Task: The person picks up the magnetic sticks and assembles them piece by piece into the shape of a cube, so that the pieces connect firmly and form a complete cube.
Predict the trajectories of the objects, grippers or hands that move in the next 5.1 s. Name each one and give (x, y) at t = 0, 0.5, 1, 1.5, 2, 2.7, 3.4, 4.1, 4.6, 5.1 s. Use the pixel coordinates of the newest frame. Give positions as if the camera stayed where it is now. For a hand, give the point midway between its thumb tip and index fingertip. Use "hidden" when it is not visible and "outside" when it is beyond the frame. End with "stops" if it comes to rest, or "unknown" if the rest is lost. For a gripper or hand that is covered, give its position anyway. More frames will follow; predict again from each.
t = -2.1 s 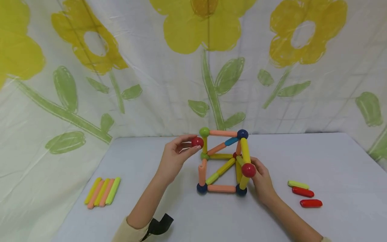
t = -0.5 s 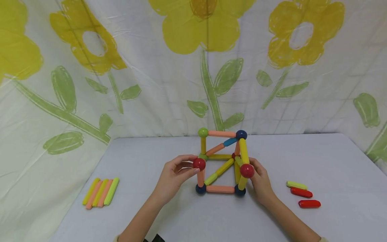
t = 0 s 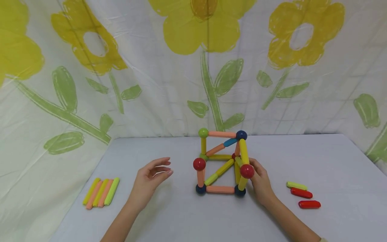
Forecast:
long lime green stick: (112, 192) (112, 192) (112, 192) (115, 193) (120, 190) (129, 184) (137, 186) (145, 186) (174, 159) (198, 149)
left hand: (168, 166) (121, 175) (116, 178) (118, 180) (118, 182) (132, 185) (140, 187) (150, 177) (171, 151) (194, 144)

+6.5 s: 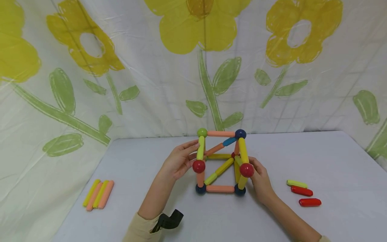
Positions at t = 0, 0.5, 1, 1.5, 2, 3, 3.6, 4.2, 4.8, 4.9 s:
long peach stick: (106, 194) (106, 194) (106, 194) (106, 194) (106, 194) (116, 198) (120, 194) (128, 185) (151, 168) (158, 167)
short lime green stick: (297, 184) (297, 184) (297, 184) (297, 184) (295, 183) (294, 181) (293, 181) (294, 169) (277, 155) (273, 154)
left hand: (197, 143) (196, 145) (176, 151) (119, 169) (96, 178) (120, 189) (122, 189) (131, 180) (154, 164) (161, 163)
right hand: (241, 160) (242, 160) (261, 160) (293, 173) (296, 181) (295, 181) (294, 181) (294, 171) (278, 156) (274, 154)

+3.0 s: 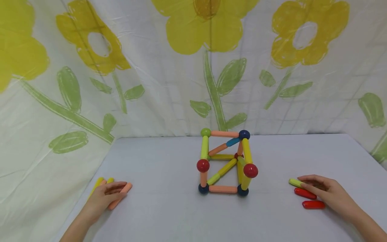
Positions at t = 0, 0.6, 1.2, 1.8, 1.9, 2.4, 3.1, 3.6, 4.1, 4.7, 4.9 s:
long peach stick: (120, 196) (124, 192) (132, 183) (156, 166) (163, 165) (186, 153) (208, 164) (211, 168) (217, 173) (217, 186) (207, 173)
short lime green stick: (298, 183) (297, 183) (298, 171) (282, 156) (278, 155) (262, 149) (243, 157) (240, 162) (239, 159) (231, 159) (215, 145)
left hand: (123, 188) (126, 187) (135, 178) (158, 163) (165, 162) (189, 152) (213, 165) (217, 167) (220, 171) (221, 178) (209, 166)
right hand: (299, 183) (297, 183) (298, 173) (282, 157) (278, 155) (261, 151) (242, 160) (238, 165) (239, 159) stops

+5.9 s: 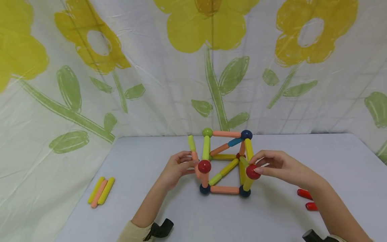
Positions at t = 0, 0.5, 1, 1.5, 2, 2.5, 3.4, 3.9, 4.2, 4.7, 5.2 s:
short lime green stick: (192, 144) (198, 148) (201, 145) hidden hidden hidden hidden hidden hidden hidden hidden
left hand: (193, 158) (198, 161) (199, 151) (203, 151) (201, 151) (170, 159) (100, 179) (97, 185) stops

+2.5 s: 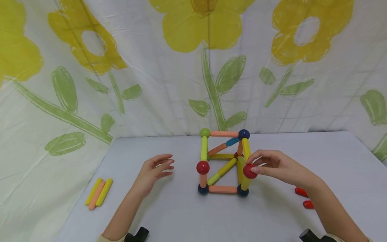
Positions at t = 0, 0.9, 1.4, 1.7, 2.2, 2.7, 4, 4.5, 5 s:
long yellow stick: (94, 192) (94, 192) (96, 189) (97, 189) (97, 188) hidden (215, 147) (222, 158) (225, 166)
left hand: (168, 159) (98, 181) (94, 186) stops

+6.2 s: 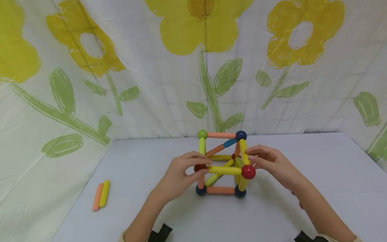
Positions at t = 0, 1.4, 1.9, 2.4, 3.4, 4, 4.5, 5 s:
long peach stick: (98, 197) (98, 195) (98, 192) (98, 182) (196, 165) (213, 171) (216, 180) (220, 191)
short red stick: (293, 193) (301, 192) (301, 188) (300, 182) (257, 165) (245, 173) (247, 171) (242, 175)
left hand: (206, 169) (95, 189) (95, 189) (98, 179) (190, 165) (208, 171) (214, 182) (222, 193)
right hand: (246, 156) (302, 193) (300, 189) (299, 183) (253, 168) (240, 174) (243, 171) (243, 169)

